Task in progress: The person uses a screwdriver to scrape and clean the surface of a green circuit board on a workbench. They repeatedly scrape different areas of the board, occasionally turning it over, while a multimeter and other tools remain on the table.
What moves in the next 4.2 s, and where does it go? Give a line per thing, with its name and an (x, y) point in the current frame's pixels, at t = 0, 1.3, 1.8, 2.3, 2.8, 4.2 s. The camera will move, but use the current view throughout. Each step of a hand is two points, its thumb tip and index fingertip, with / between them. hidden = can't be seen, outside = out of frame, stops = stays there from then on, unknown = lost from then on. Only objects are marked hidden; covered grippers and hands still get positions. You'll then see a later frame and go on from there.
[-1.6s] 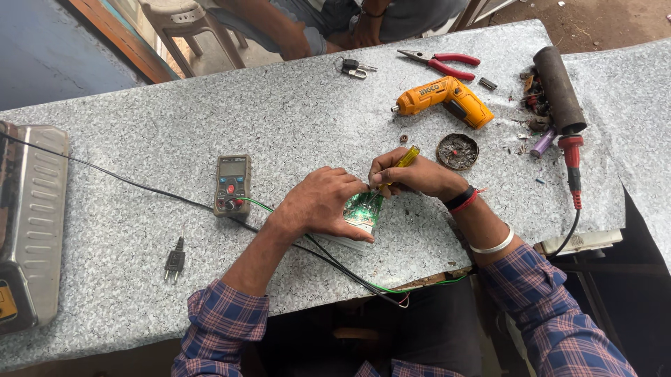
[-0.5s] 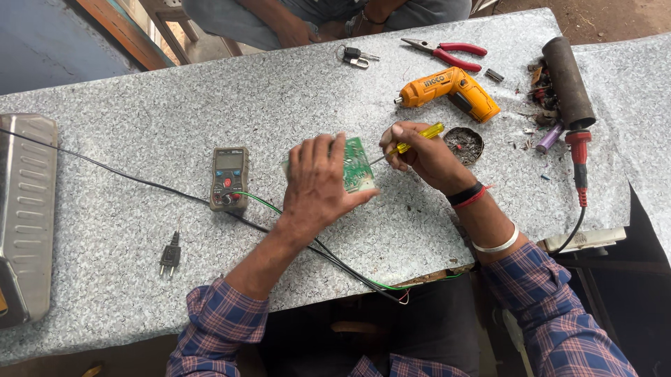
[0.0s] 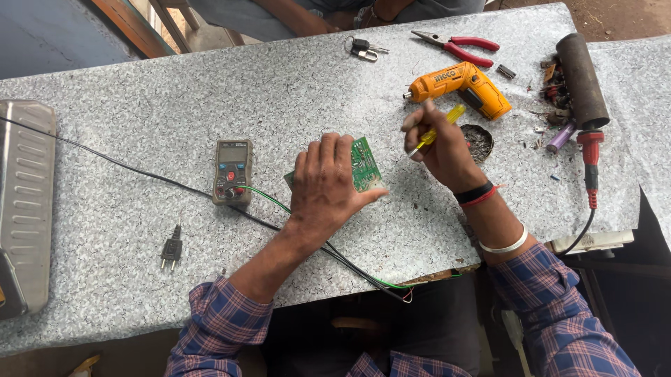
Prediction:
green circuit board: (338, 173) (373, 184) (370, 190) (367, 171) (370, 194) (361, 187)
yellow-handled screwdriver: (435, 132) (411, 144) (392, 156) (397, 143) (403, 141) (423, 127)
left hand: (386, 199)/(348, 143) (380, 237)/(404, 229) (399, 249)/(403, 237) (381, 219)/(391, 194) (378, 215)/(355, 143) (354, 180)/(346, 140)
right hand: (428, 97)/(402, 125) (396, 123)/(376, 131) (374, 159)/(355, 152) (379, 148)/(362, 133) (387, 152)/(367, 148) (431, 107)/(407, 125)

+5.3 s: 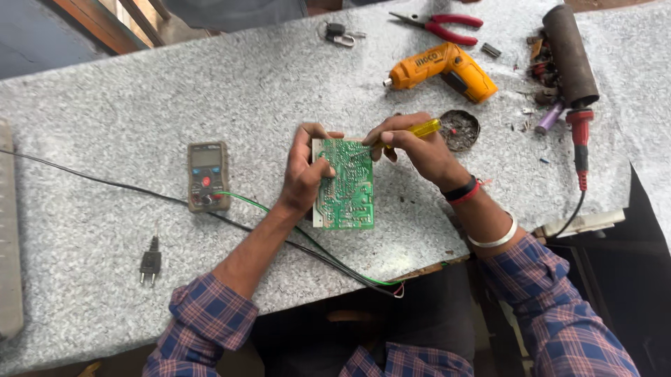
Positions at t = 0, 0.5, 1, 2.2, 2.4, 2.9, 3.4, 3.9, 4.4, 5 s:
yellow-handled screwdriver: (404, 135) (407, 141) (392, 158) (392, 159) (390, 159) (389, 159) (391, 165) (388, 165) stops
left hand: (328, 169)/(328, 135) (327, 160)/(333, 134) (329, 156)/(332, 135) (321, 153)/(332, 140) stops
right hand: (389, 136)/(373, 144) (390, 141)/(381, 151) (370, 169)/(364, 171) (364, 166)/(355, 171) (369, 155)/(354, 168) (365, 152)/(352, 164) (367, 159)/(355, 174) (361, 156)/(350, 168) (366, 158)/(355, 173) (366, 147)/(356, 165)

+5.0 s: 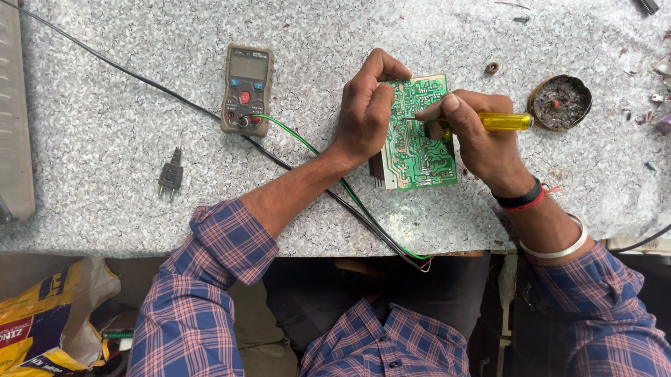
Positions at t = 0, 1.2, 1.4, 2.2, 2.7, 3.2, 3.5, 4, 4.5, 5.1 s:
yellow-handled screwdriver: (469, 121) (473, 120) (471, 119) (474, 125) (472, 120) (474, 122) (476, 122) (468, 114) (460, 108) (466, 103)
left hand: (387, 89)/(401, 79) (387, 86)/(402, 77) (390, 86)/(404, 77) (387, 89)/(403, 80) (388, 87)/(404, 77) (389, 88)/(404, 78) (389, 88)/(404, 78) (393, 87)/(402, 80) (387, 78)/(402, 71) (395, 71)/(404, 68)
right hand: (447, 99)/(422, 117) (451, 100)/(425, 119) (451, 99)/(424, 117) (449, 108)/(426, 126) (450, 99)/(424, 117) (452, 104)/(428, 123) (449, 108)/(427, 126) (447, 99)/(423, 118) (435, 91)/(411, 110) (440, 87)/(419, 106)

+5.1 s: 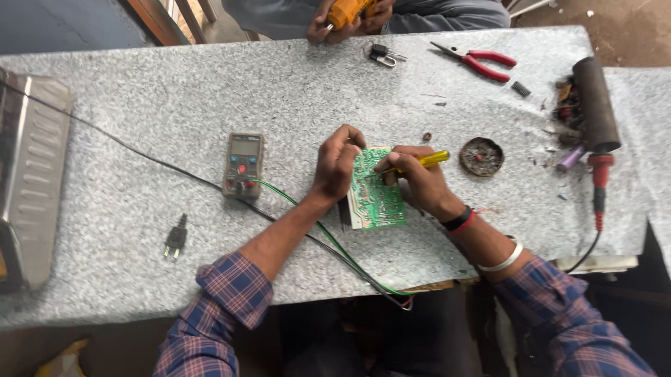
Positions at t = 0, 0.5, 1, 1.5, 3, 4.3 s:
yellow-handled screwdriver: (412, 164) (405, 170) (400, 179) (394, 182) (398, 179) (408, 173)
left hand: (355, 145)/(362, 143) (349, 150)/(355, 150) (349, 153)/(353, 153) (347, 151)/(351, 153) (352, 149)/(356, 151) (358, 139)/(367, 133)
right hand: (390, 155)/(377, 170) (377, 169)/(375, 179) (372, 178)/(390, 190) (368, 189)/(378, 190) (373, 186)/(380, 188) (380, 178)/(392, 183)

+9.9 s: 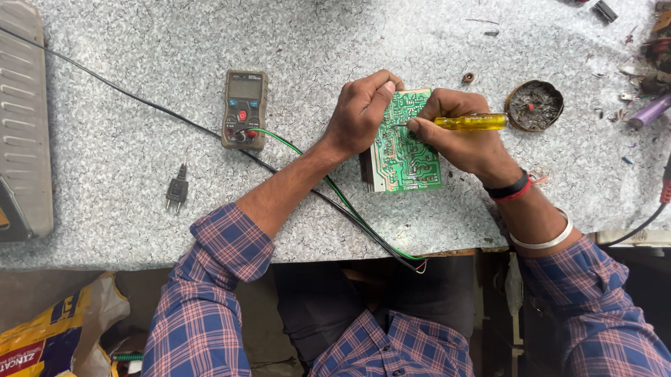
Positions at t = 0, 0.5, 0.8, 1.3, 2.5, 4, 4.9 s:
green circuit board: (404, 140) (404, 140) (405, 141) (404, 141) (412, 139) (393, 153) (394, 153)
yellow-handled screwdriver: (450, 124) (450, 123) (446, 122) (450, 123) (469, 107) (460, 136) (456, 143)
left hand: (390, 83)/(397, 93) (392, 87)/(397, 95) (390, 88)/(396, 96) (391, 88)/(397, 98) (397, 124)/(401, 99) (384, 103)/(395, 110) (384, 103)/(395, 111)
right hand: (410, 127)/(427, 133) (410, 126)/(428, 130) (410, 126)/(425, 130) (411, 128)/(427, 132) (447, 88)/(431, 117) (423, 135)/(437, 138) (415, 146)/(430, 147)

